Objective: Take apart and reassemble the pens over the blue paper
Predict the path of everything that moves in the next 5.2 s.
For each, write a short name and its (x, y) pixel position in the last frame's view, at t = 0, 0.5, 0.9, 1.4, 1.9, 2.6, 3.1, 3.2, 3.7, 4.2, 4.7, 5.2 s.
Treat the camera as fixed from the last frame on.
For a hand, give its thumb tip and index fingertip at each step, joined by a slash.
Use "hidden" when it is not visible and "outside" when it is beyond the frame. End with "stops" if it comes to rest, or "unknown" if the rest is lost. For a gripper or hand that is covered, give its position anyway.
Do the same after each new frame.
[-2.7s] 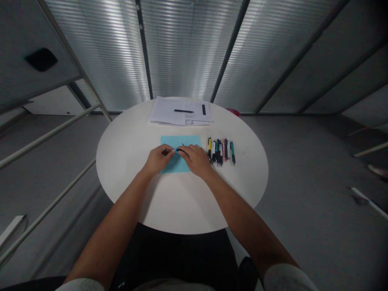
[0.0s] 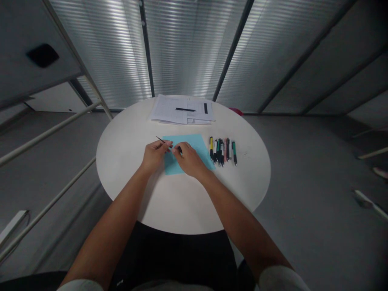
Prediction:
black pen grip section with blue trim: (179, 150) (181, 153) (180, 153) (179, 155) (193, 141) hidden hidden hidden hidden hidden hidden (183, 151)
left hand: (171, 142)/(171, 144) (167, 140)/(169, 140) (165, 139)/(167, 140) (171, 144)/(173, 144) (175, 155)/(175, 152) (172, 145)/(171, 144) (175, 148)/(173, 147) (174, 148)/(172, 147) (173, 147)/(171, 147) (175, 148)/(172, 148) (174, 148)/(172, 148) (177, 152)/(177, 150)
right hand: (174, 149)/(173, 150) (176, 152)/(173, 155) (175, 152)/(173, 156) (173, 153)/(172, 157) (188, 140)/(185, 138) (182, 148)/(176, 143) (179, 150)/(175, 147) (179, 150)/(175, 148) (180, 149)/(174, 146) (180, 150)/(175, 147) (180, 150)/(174, 147) (181, 154)/(177, 147)

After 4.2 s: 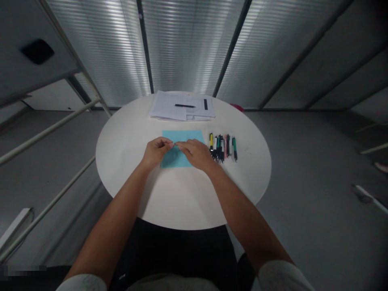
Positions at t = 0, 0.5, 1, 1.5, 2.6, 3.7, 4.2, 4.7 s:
left hand: (175, 145)/(172, 145) (175, 145)/(172, 145) (178, 149)/(177, 146) (157, 148)/(156, 148) (174, 146)/(171, 146) (175, 152)/(173, 150) (177, 155)/(175, 154) (177, 153)/(177, 152)
right hand: (180, 147)/(175, 144) (180, 147)/(175, 144) (181, 151)/(178, 144) (184, 146)/(180, 144) (180, 150)/(173, 147) (179, 153)/(181, 152) (179, 154)/(181, 155) (183, 153)/(182, 151)

